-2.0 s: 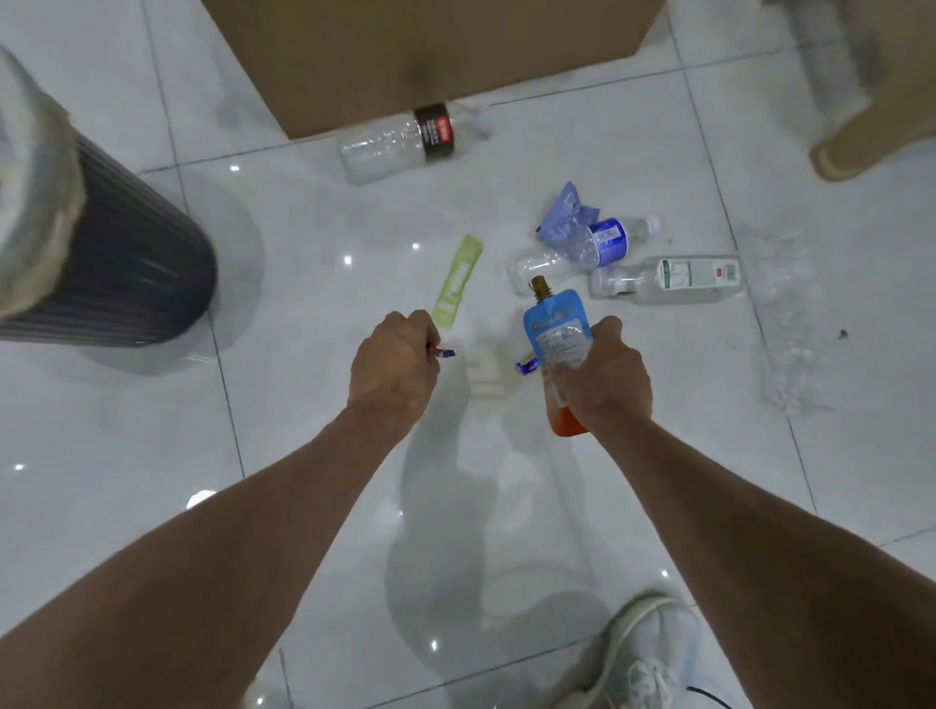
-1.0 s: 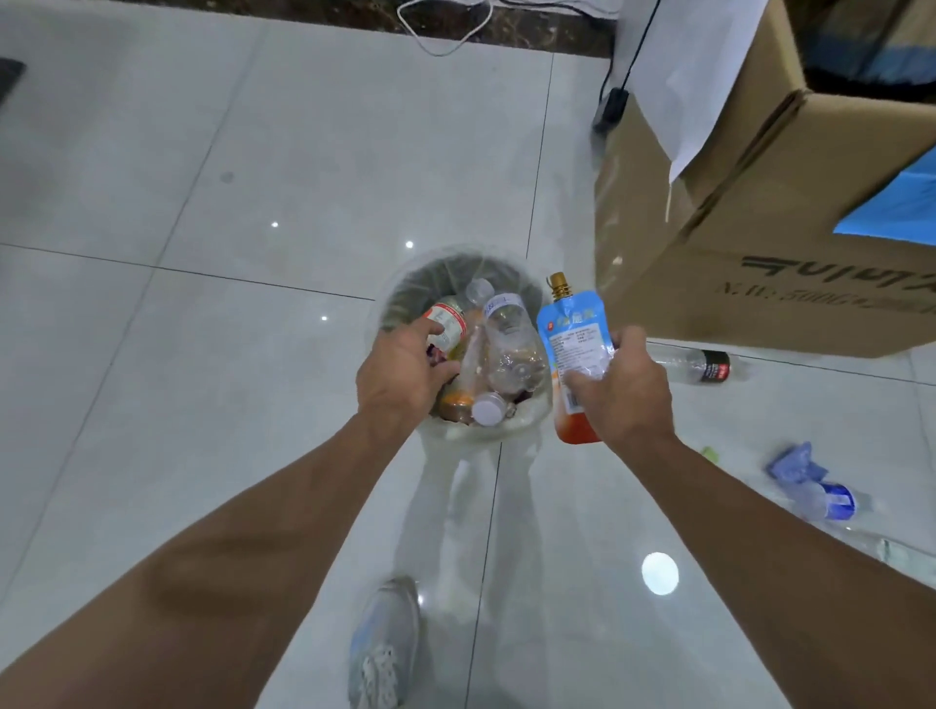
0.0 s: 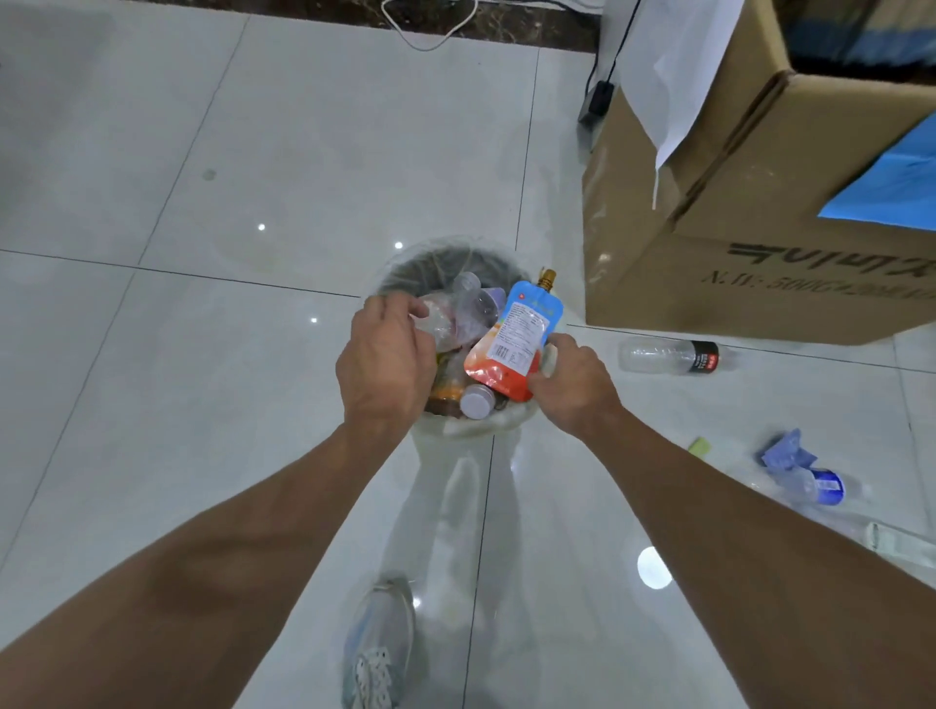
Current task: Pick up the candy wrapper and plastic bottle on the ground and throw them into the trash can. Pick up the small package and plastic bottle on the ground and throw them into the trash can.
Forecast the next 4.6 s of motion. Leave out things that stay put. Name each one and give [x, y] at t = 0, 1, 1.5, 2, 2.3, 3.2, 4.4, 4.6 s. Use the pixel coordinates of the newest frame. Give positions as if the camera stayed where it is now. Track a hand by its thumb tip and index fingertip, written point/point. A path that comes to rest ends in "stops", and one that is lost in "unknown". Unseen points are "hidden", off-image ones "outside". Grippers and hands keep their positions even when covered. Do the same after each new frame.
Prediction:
small dark blue wrapper: [710, 551] [710, 551] [710, 551] [712, 551] [692, 533] [426, 384] hidden hidden
clear bottle with white and green label: [885, 541] [885, 541] [885, 541] [882, 582] [815, 606] [680, 336] [464, 263] [463, 277]
left hand: [412, 327]/[416, 308] [803, 535]/[787, 510] [765, 576]/[755, 536] [736, 558]/[735, 547] [728, 546]/[720, 539] [436, 386]/[430, 375] [394, 357]/[396, 349] [380, 359]/[372, 350]
right hand: [531, 367]/[548, 341] [906, 611]/[909, 569] [843, 581]/[855, 533] [839, 586]/[828, 557] [780, 590]/[790, 565] [650, 337]/[684, 310] [490, 237]/[531, 241] [497, 267]/[541, 273]

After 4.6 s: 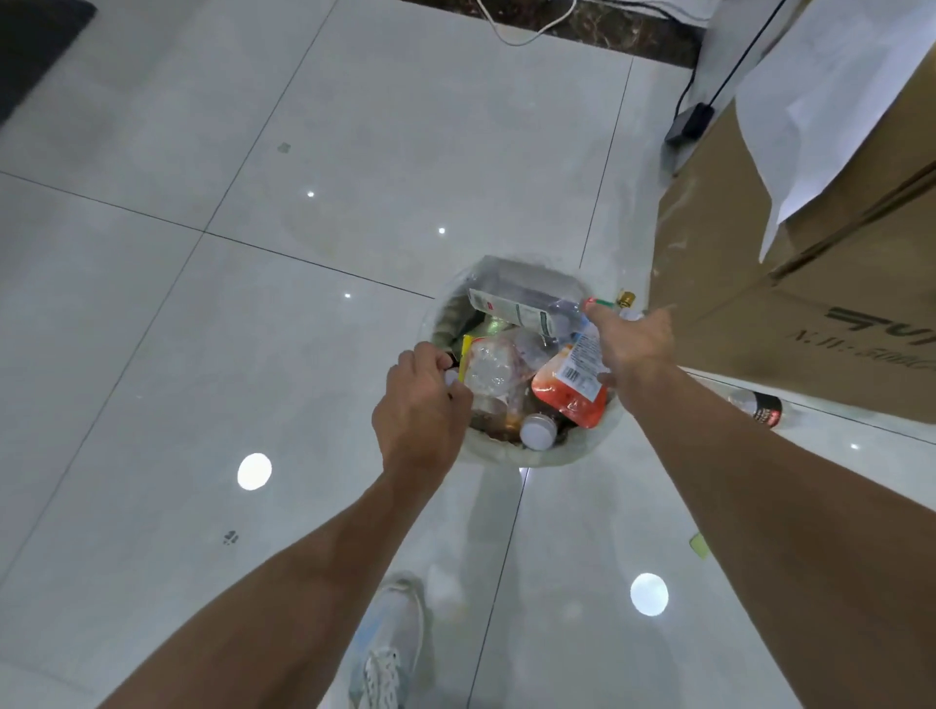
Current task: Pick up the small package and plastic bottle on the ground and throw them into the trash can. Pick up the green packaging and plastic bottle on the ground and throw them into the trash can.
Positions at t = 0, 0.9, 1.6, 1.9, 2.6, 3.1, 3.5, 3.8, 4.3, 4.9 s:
long green sachet: [701, 545] [701, 545] [701, 545] [701, 545] [701, 545] [724, 552] [732, 587] [750, 559] [661, 453] [540, 424]
clear bottle with blue label: [862, 578] [862, 578] [862, 578] [862, 578] [862, 578] [830, 601] [799, 651] [832, 613] [781, 454] [626, 405]
left hand: [451, 379]/[443, 368] [532, 358]/[523, 345] [634, 413]/[629, 395] [762, 521]/[749, 472] [750, 562]/[769, 517] [698, 569]/[709, 545] [714, 594]/[719, 580] [727, 565]/[727, 548] [632, 469]/[637, 427] [474, 413]/[522, 376]
right hand: [585, 302]/[627, 312] [613, 356]/[659, 284] [702, 445]/[715, 412] [878, 590]/[890, 562] [858, 609]/[880, 577] [800, 614]/[846, 605] [788, 681]/[825, 659] [821, 653]/[867, 615] [746, 506]/[817, 444] [597, 440]/[655, 389]

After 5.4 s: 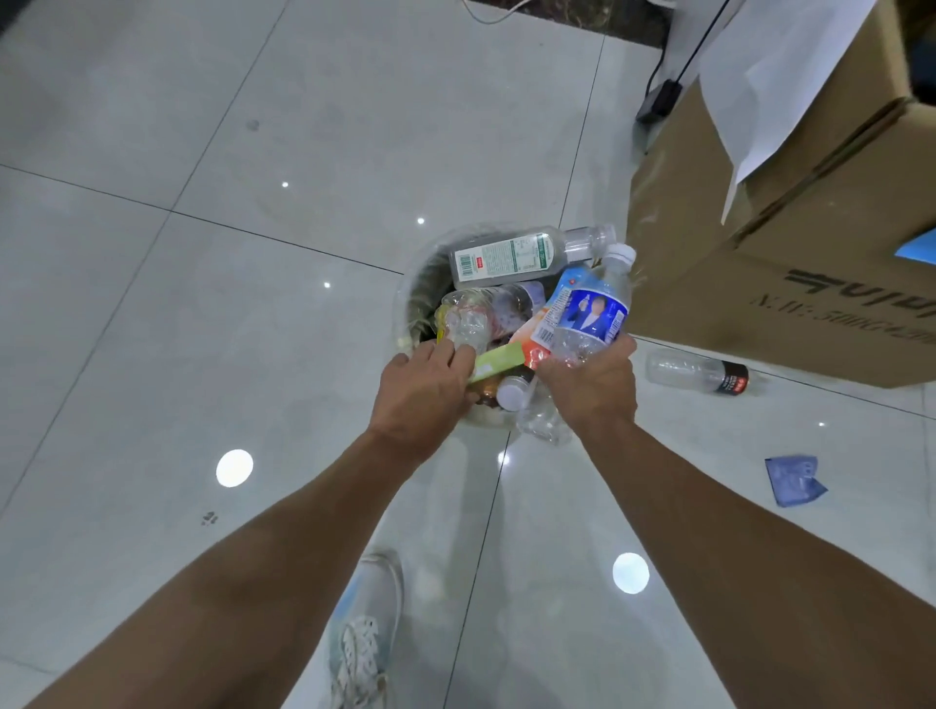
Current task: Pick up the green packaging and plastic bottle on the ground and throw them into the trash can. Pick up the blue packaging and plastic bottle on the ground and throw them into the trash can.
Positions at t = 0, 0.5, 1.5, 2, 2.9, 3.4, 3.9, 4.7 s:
long green sachet: [493, 364] [477, 371] stops
clear bottle with blue label: [581, 336] [561, 293] [559, 302] [557, 293] stops
crumpled blue packet: [794, 479] [794, 479] [794, 479] [794, 479] [794, 479] [769, 481] [738, 544] [765, 338]
clear bottle with black and red label: [705, 374] [705, 374] [705, 374] [705, 374] [705, 374] [697, 410] [674, 459] [742, 254]
left hand: [473, 393]/[457, 369] [456, 394]/[441, 376] [511, 422]/[506, 402] [750, 453]/[745, 419] [704, 417]/[709, 374] [674, 433]/[689, 398] [660, 488]/[656, 445] [713, 330]/[692, 235]
right hand: [535, 354]/[605, 333] [518, 308]/[597, 285] [564, 316]/[596, 324] [826, 495]/[847, 485] [787, 486]/[810, 472] [766, 502]/[785, 471] [754, 541]/[753, 520] [755, 342]/[786, 292]

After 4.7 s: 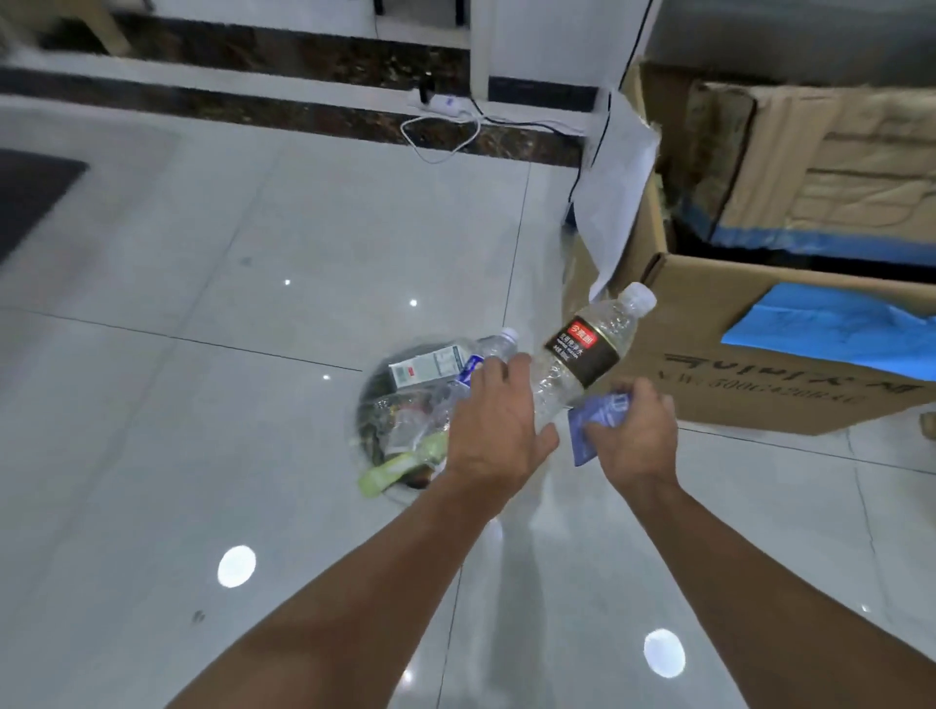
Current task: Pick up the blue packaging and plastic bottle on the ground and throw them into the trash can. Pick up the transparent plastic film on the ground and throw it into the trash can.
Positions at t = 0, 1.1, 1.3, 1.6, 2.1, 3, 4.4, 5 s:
crumpled blue packet: [597, 424] [487, 443] [482, 465] [480, 450] [479, 442] [486, 449] stops
clear bottle with black and red label: [567, 365] [358, 362] stops
transparent plastic film: [927, 686] [927, 686] [927, 686] [927, 686] [927, 686] [927, 686] [872, 669] outside
left hand: [552, 423]/[526, 357] [366, 372]/[332, 364] [366, 367]/[323, 366] [349, 370]/[316, 370] [381, 390]/[370, 354] [721, 507]/[702, 476] [803, 642]/[789, 611] [867, 548]/[864, 506]
right hand: [594, 427]/[613, 386] [482, 443]/[500, 405] [475, 464]/[506, 429] [465, 464]/[492, 426] [469, 464]/[504, 410] [792, 566]/[805, 548] outside outside

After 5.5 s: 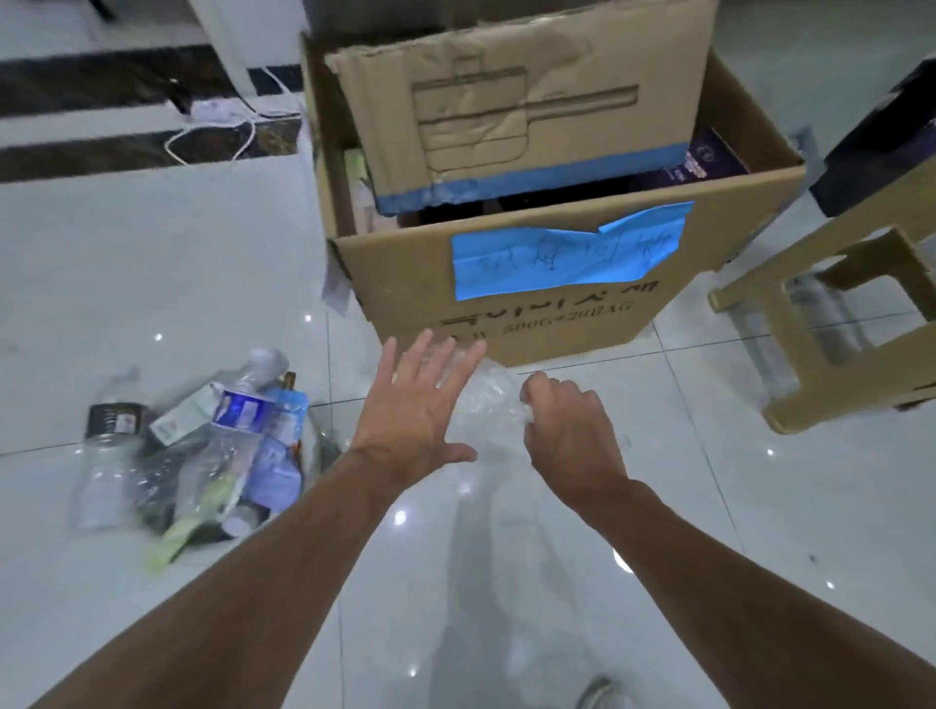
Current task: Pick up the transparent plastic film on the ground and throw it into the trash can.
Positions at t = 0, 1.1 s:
transparent plastic film: [490, 398] [140, 410]
left hand: [481, 446]/[477, 340] [122, 484]/[89, 447]
right hand: [548, 419]/[529, 401] [224, 481]/[244, 451]

